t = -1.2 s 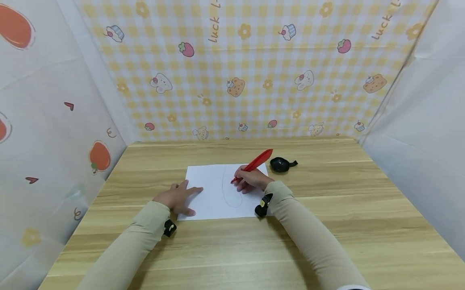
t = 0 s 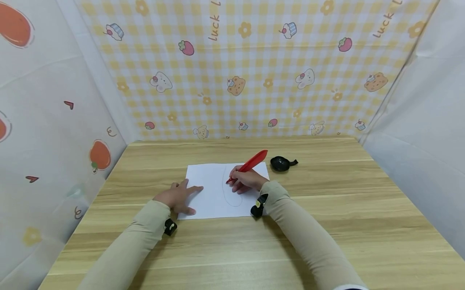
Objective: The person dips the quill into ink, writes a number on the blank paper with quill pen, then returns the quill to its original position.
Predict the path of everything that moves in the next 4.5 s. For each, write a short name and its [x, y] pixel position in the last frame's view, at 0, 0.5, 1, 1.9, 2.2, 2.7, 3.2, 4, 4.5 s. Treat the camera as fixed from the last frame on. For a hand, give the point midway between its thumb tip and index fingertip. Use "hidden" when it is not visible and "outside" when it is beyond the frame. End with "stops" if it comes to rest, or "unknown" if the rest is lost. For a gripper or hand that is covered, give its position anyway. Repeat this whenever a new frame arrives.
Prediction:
red feather quill pen: [248, 165] [246, 166] [246, 167] [245, 168] [245, 167] [259, 163] [277, 162] [300, 166] [300, 173]
right hand: [228, 178] [227, 178] [226, 180] [226, 182] [225, 181] [237, 174] [255, 169] [285, 159] [292, 164]

